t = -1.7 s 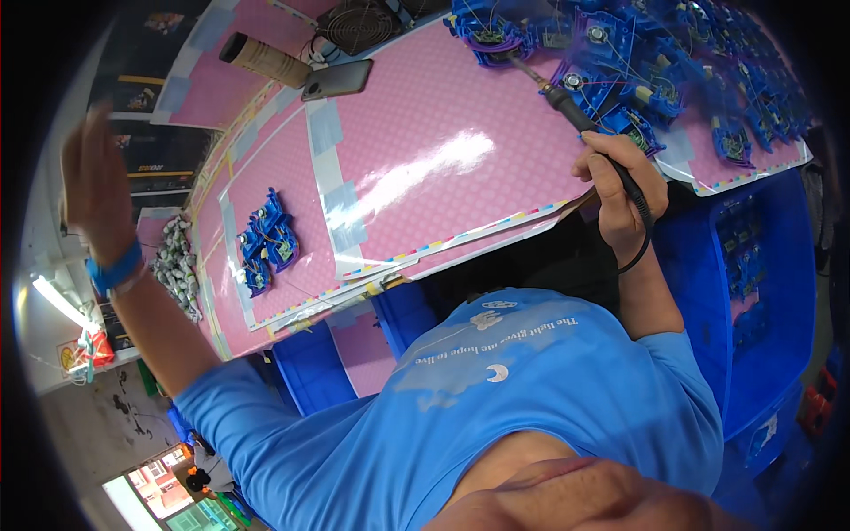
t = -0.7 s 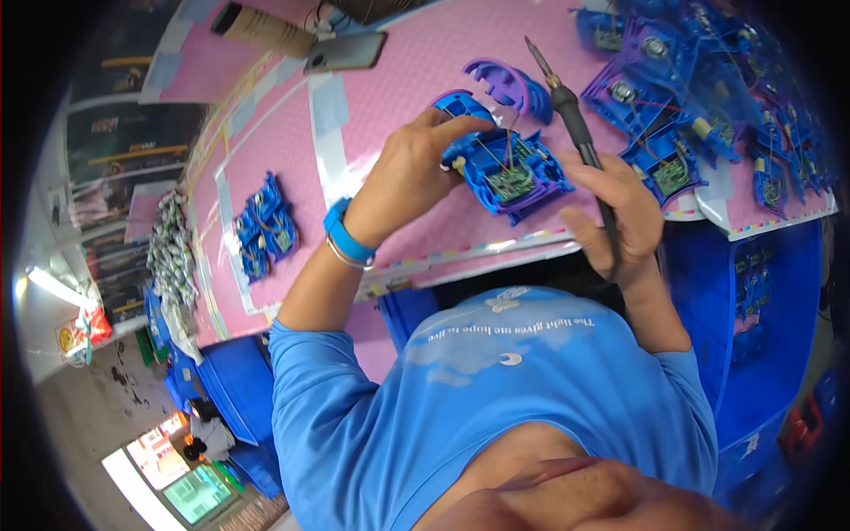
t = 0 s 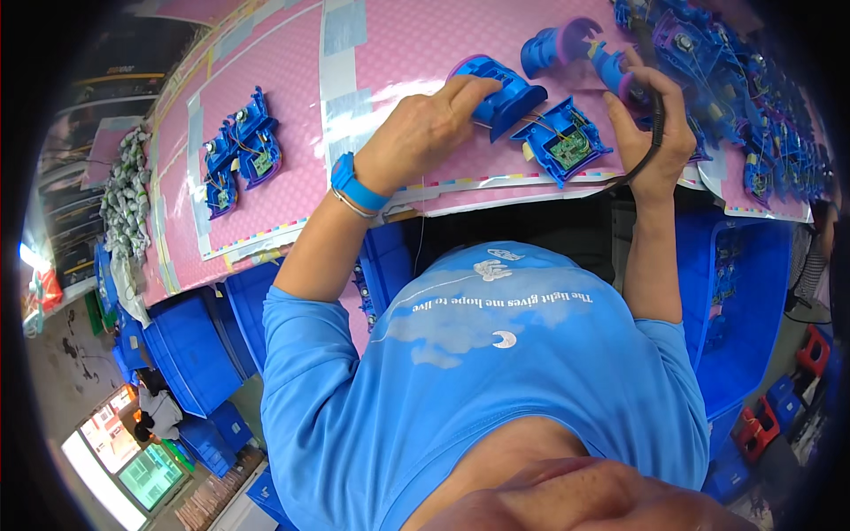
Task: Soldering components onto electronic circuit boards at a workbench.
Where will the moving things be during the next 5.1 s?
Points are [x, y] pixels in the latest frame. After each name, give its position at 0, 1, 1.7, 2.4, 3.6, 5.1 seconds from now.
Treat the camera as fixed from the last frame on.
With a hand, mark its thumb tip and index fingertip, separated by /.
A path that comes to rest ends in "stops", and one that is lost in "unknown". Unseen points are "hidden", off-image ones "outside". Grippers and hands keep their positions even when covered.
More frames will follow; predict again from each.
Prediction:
black soldering iron: [641, 46] [494, 110] [497, 148] [477, 151] [469, 144] [472, 139]
blue toy shell with circuit board and speaker: [531, 122] [443, 139] [436, 148] stops
blue toy shell with circuit board and speaker: [591, 56] [562, 69] stops
thin silver solder wire: hidden [411, 158] [389, 134] [388, 138] [381, 143] hidden
left hand: [462, 122]/[494, 87] [405, 163]/[398, 136] [390, 144]/[359, 118] [391, 144]/[363, 120] [381, 149]/[348, 122] [389, 163]/[389, 149]
right hand: [607, 92]/[636, 69] [484, 202]/[486, 147] [534, 196]/[522, 165] [514, 190]/[498, 164] [508, 179]/[496, 158] [522, 174]/[505, 147]

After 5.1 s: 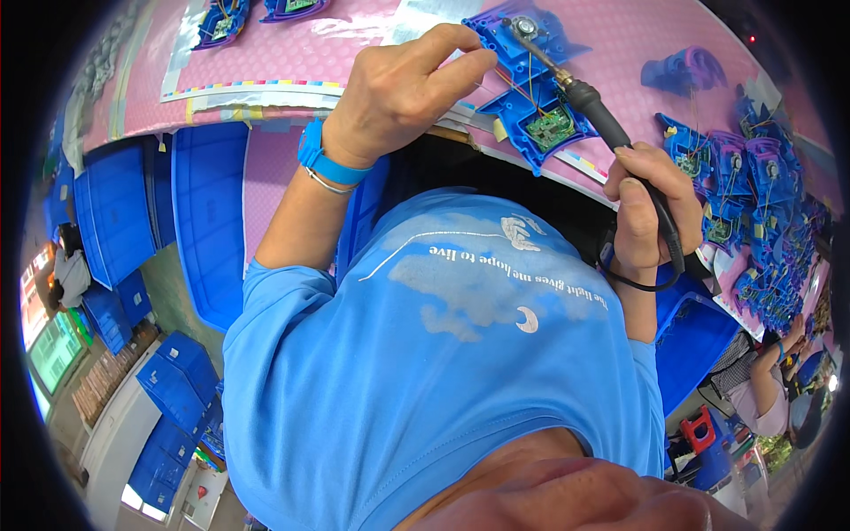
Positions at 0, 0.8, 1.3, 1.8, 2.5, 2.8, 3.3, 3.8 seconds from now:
black soldering iron: [598, 114] [585, 101] [578, 101] [590, 104] [606, 110] [602, 115] [596, 108] [610, 113]
left hand: [469, 72]/[487, 58] [475, 67]/[485, 51] [472, 69]/[483, 54] [474, 67]/[484, 54] [494, 63]/[517, 58] [491, 67]/[506, 55] unknown
right hand: [626, 182]/[625, 147] [607, 155]/[605, 121] [603, 152]/[600, 117] [615, 162]/[613, 126] [632, 174]/[632, 139] [627, 175]/[626, 142] [622, 165]/[618, 129] [631, 180]/[633, 143]

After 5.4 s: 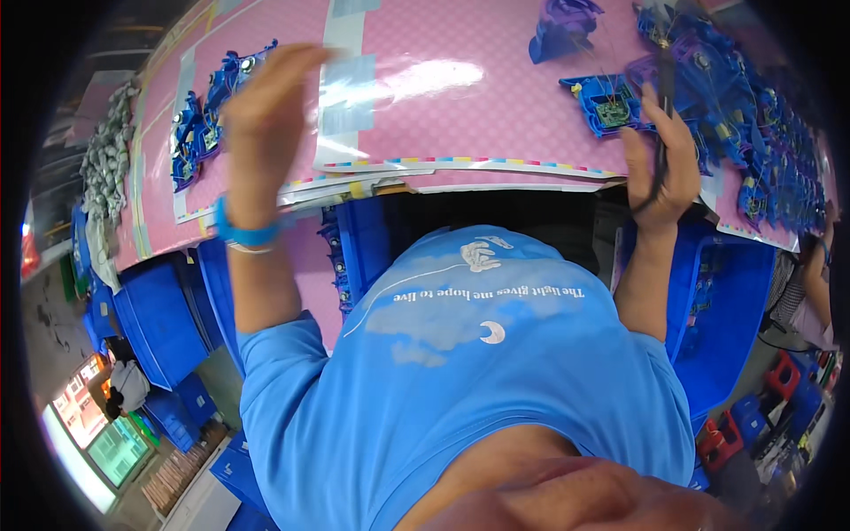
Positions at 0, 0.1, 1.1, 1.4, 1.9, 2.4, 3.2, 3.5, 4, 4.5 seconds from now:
black soldering iron: [665, 93] [669, 87] [552, 99] [554, 139] [531, 133] [529, 130] [535, 122] [516, 117] [510, 116] [544, 108]
blue toy shell with circuit board and speaker: [590, 73] [590, 73] [482, 113] stops
thin silver solder wire: hidden hidden hidden [419, 92] [423, 91] [423, 90] [415, 91] [412, 90] [421, 88] [385, 72]
left hand: [287, 90]/[322, 59] [399, 74]/[453, 51] [401, 114]/[405, 89] [415, 98]/[397, 62] [416, 100]/[395, 60] [418, 98]/[396, 58] [411, 97]/[386, 60] [409, 97]/[383, 61] [416, 95]/[391, 51] [395, 74]/[386, 57]
right hand: [635, 125]/[651, 98] [621, 121]/[646, 94] [532, 175]/[545, 129] [580, 199]/[576, 178] [556, 185]/[553, 162] [557, 185]/[553, 161] [572, 180]/[565, 156] [553, 164]/[545, 140] [547, 161]/[538, 139] [583, 174]/[577, 144]

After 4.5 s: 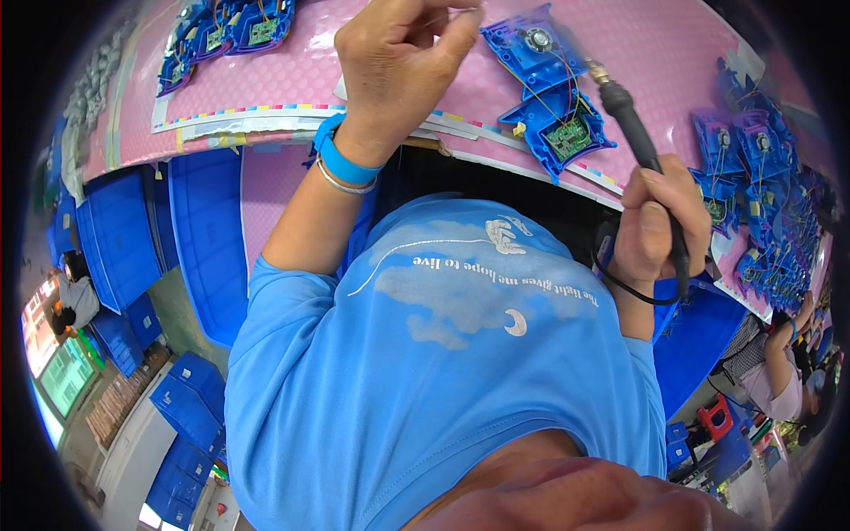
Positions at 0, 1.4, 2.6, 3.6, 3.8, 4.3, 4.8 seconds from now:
black soldering iron: [630, 122] [594, 109] [623, 126] [614, 121] [620, 123] [629, 128] [674, 135]
left hand: [481, 17]/outside [493, 73]/[504, 62] [512, 94]/[518, 77] [518, 88]/[530, 69] [516, 88]/[529, 69] [516, 90]/[529, 69] [509, 117]/[527, 97]
right hand: [640, 200]/[646, 171] [623, 168]/[618, 130] [641, 193]/[643, 163] [635, 181]/[633, 155] [638, 186]/[640, 159] [648, 197]/[652, 166] [683, 202]/[691, 168]

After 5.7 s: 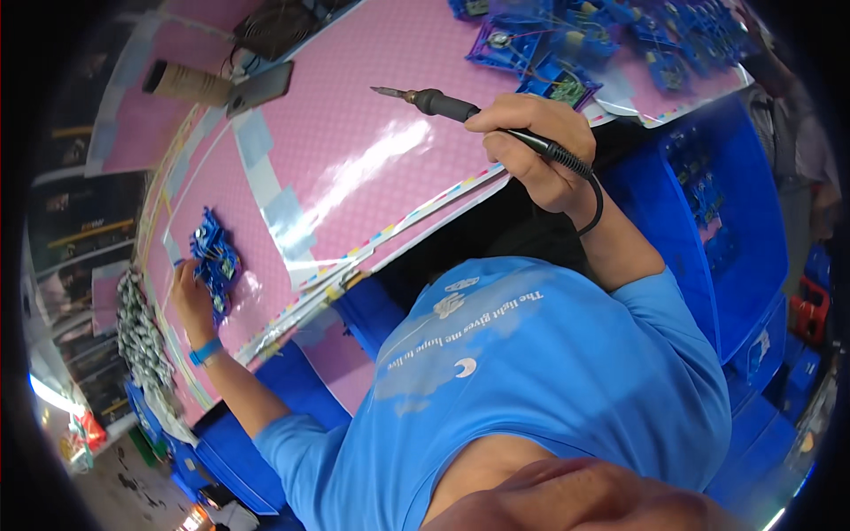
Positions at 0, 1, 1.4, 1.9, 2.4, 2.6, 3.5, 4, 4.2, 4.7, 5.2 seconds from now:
black soldering iron: [458, 110] outside [472, 21] [398, 95] [364, 174] [358, 170] [371, 181] [349, 184] [352, 153] [386, 192] [379, 203]
blue toy shell with circuit board and speaker: [210, 250] [221, 275] stops
blue toy shell with circuit board and speaker: [534, 64] [476, 94] [362, 177] [336, 197] [364, 198] [357, 206] stops
bunch of blue and purple toy shells: hidden [524, 16] [434, 68] [417, 83] stops
thin silver solder wire: hidden [442, 125] [353, 218] [360, 232] [367, 247] [345, 232] [306, 216] [365, 225] [357, 220] [316, 221] [319, 221]
left hand: [194, 274]/[196, 259] [450, 125]/[471, 100] [351, 212]/[359, 185] [329, 243]/[312, 218] [367, 242]/[353, 216] [344, 236]/[335, 219] [303, 228]/[288, 203] [358, 240]/[326, 207] [351, 238]/[346, 238] [323, 236]/[319, 244] [326, 234]/[322, 242]
right hand: [497, 138]/[478, 124] [565, 15]/outside [479, 81]/[469, 44] [427, 170]/[414, 154] [403, 260]/[374, 216] [402, 260]/[371, 213] [420, 209]/[399, 198] [381, 219]/[373, 208] [388, 191]/[376, 184] [432, 218]/[411, 200] [421, 219]/[402, 209]

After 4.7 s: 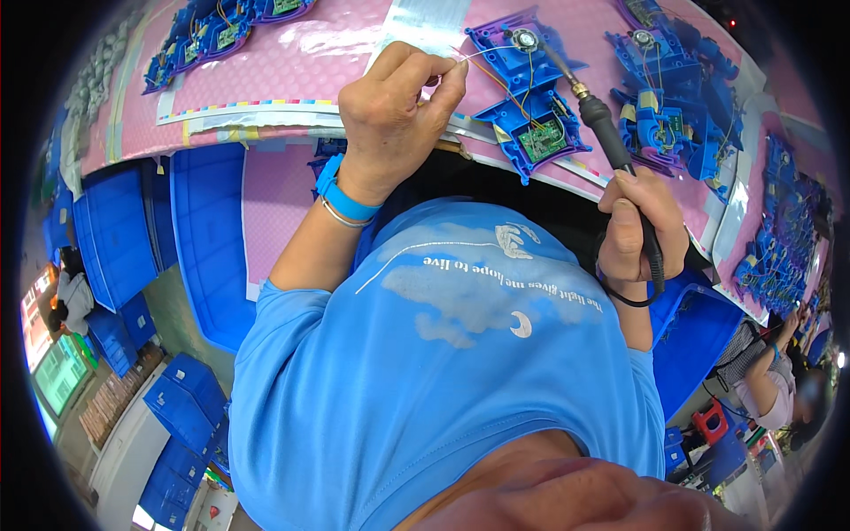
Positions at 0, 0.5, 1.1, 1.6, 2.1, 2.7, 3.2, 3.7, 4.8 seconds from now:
black soldering iron: [607, 134] [586, 129] [593, 127] [576, 111] [572, 111] [575, 110] [577, 109] [577, 110] [600, 121]
thin silver solder wire: [478, 53] [474, 54] [475, 52] [464, 50] [469, 51] [494, 74] [502, 71] [503, 72] [520, 90]
left hand: [464, 71]/[452, 74] [462, 72]/[450, 74] [465, 70]/[454, 71] [454, 67]/[442, 72] [457, 67]/[446, 67] [470, 78]/[482, 63] [480, 71]/[485, 57] [480, 73]/[485, 58] [499, 78]/[512, 69]
right hand: [616, 199]/[623, 170] [604, 187]/[604, 162] [602, 192]/[608, 170] [600, 165]/[597, 138] [596, 163]/[594, 133] [596, 166]/[596, 141] [604, 166]/[601, 135] [601, 166]/[598, 138] [616, 185]/[619, 162]

